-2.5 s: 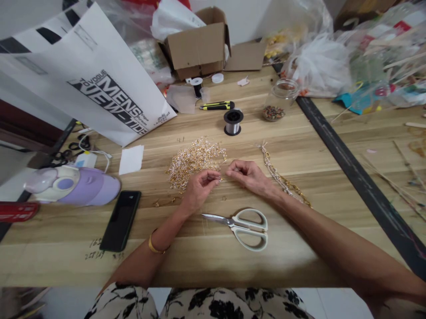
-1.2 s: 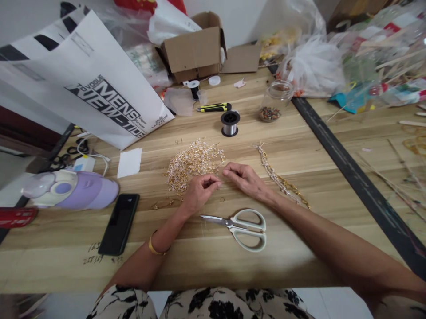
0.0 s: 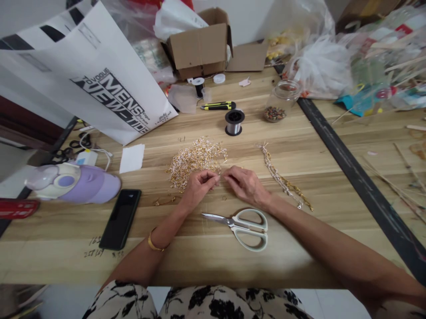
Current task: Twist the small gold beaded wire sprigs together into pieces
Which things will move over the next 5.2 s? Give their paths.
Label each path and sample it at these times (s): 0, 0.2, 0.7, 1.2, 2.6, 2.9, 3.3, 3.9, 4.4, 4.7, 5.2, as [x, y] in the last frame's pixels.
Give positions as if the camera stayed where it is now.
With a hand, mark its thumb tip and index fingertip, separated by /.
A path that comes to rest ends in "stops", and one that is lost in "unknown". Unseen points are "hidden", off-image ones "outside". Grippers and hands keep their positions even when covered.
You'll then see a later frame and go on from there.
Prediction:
right hand: [227, 179]/[223, 181] [227, 177]/[228, 181] [224, 176]/[222, 170] [226, 175]/[225, 179] [227, 178]/[227, 181] [227, 177]/[226, 180] [229, 175]/[224, 167] [226, 179]/[222, 180] [223, 184]/[221, 185] [224, 182]/[221, 182] [223, 178]/[221, 177]

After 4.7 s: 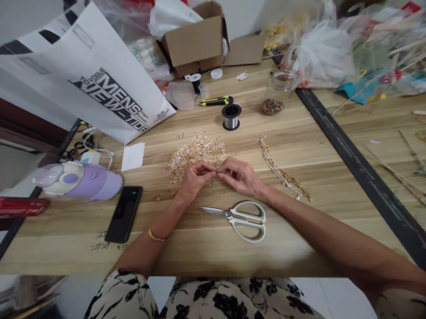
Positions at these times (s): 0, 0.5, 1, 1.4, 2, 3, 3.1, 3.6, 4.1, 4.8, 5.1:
left hand: [219, 173]/[217, 172] [222, 173]/[218, 172] [220, 172]/[219, 172] [218, 172]/[218, 171] [220, 171]/[218, 170] [217, 166]/[214, 168] [216, 166]/[213, 168] [213, 163]/[209, 167] [211, 161]/[207, 165] [215, 165]/[212, 168] [221, 170]/[218, 172]
right hand: [220, 175]/[218, 176] [219, 171]/[218, 171] [219, 174]/[220, 176] [220, 175]/[220, 175] [217, 173]/[216, 172] [220, 169]/[221, 170] [220, 170]/[221, 170] [224, 171]/[225, 171] [222, 171]/[224, 170] [223, 167]/[224, 169] [223, 166]/[224, 169]

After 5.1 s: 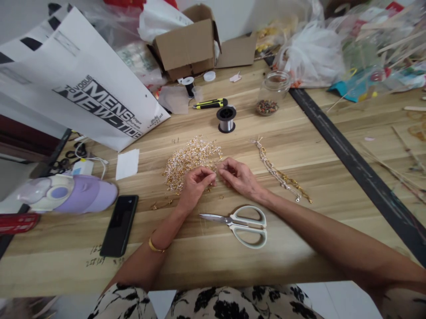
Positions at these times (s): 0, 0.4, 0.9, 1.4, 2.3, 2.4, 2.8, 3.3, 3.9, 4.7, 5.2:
left hand: [218, 176]/[215, 178] [221, 179]/[218, 180] [216, 179]/[217, 180] [221, 182]/[222, 183] [216, 178]/[219, 181] [218, 180]/[218, 183] [217, 178]/[216, 180] [214, 175]/[212, 178] [212, 173]/[209, 174] [210, 172]/[207, 174] [215, 175]/[212, 175]
right hand: [221, 172]/[221, 174] [220, 173]/[220, 175] [221, 176]/[211, 166] [220, 175]/[216, 178] [221, 174]/[216, 177] [221, 174]/[216, 177] [220, 175]/[214, 177] [218, 179]/[217, 174] [220, 179]/[215, 178] stops

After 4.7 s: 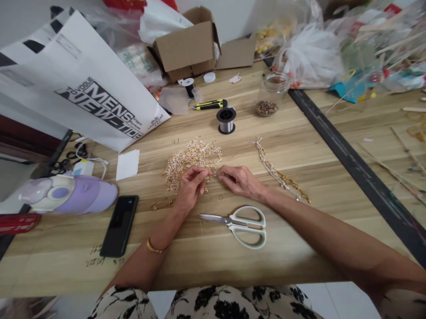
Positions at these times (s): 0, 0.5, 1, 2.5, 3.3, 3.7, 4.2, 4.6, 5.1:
left hand: [209, 173]/[207, 175] [214, 176]/[211, 175] [221, 182]/[218, 182] [217, 178]/[213, 179] [217, 179]/[212, 178] [217, 179]/[214, 180] [216, 178]/[212, 179] [218, 177]/[214, 179] [214, 174]/[210, 175]

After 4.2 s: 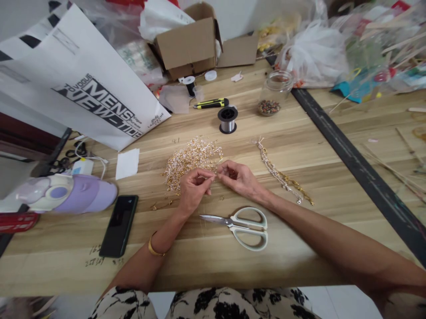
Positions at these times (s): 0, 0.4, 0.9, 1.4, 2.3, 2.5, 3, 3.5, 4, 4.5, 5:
right hand: [220, 177]/[218, 176] [216, 178]/[219, 180] [217, 176]/[217, 174] [215, 177]/[218, 180] [213, 178]/[216, 179] [214, 178]/[217, 180] [215, 177]/[217, 179] [214, 177]/[217, 179] [217, 182]/[215, 184] stops

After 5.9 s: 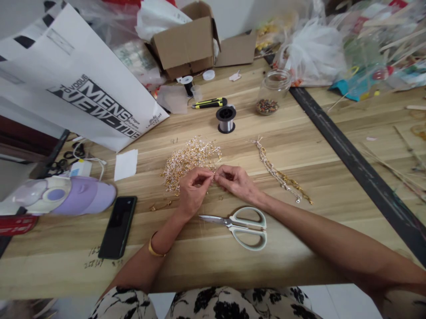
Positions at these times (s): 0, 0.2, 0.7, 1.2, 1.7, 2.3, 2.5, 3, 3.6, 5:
left hand: [215, 177]/[214, 178] [213, 178]/[216, 173] [213, 177]/[215, 178] [215, 176]/[214, 176] [215, 174]/[212, 175] [214, 174]/[213, 175] [215, 175]/[213, 175] [216, 176]/[213, 175] [214, 174]/[212, 176] [208, 168]/[205, 173]

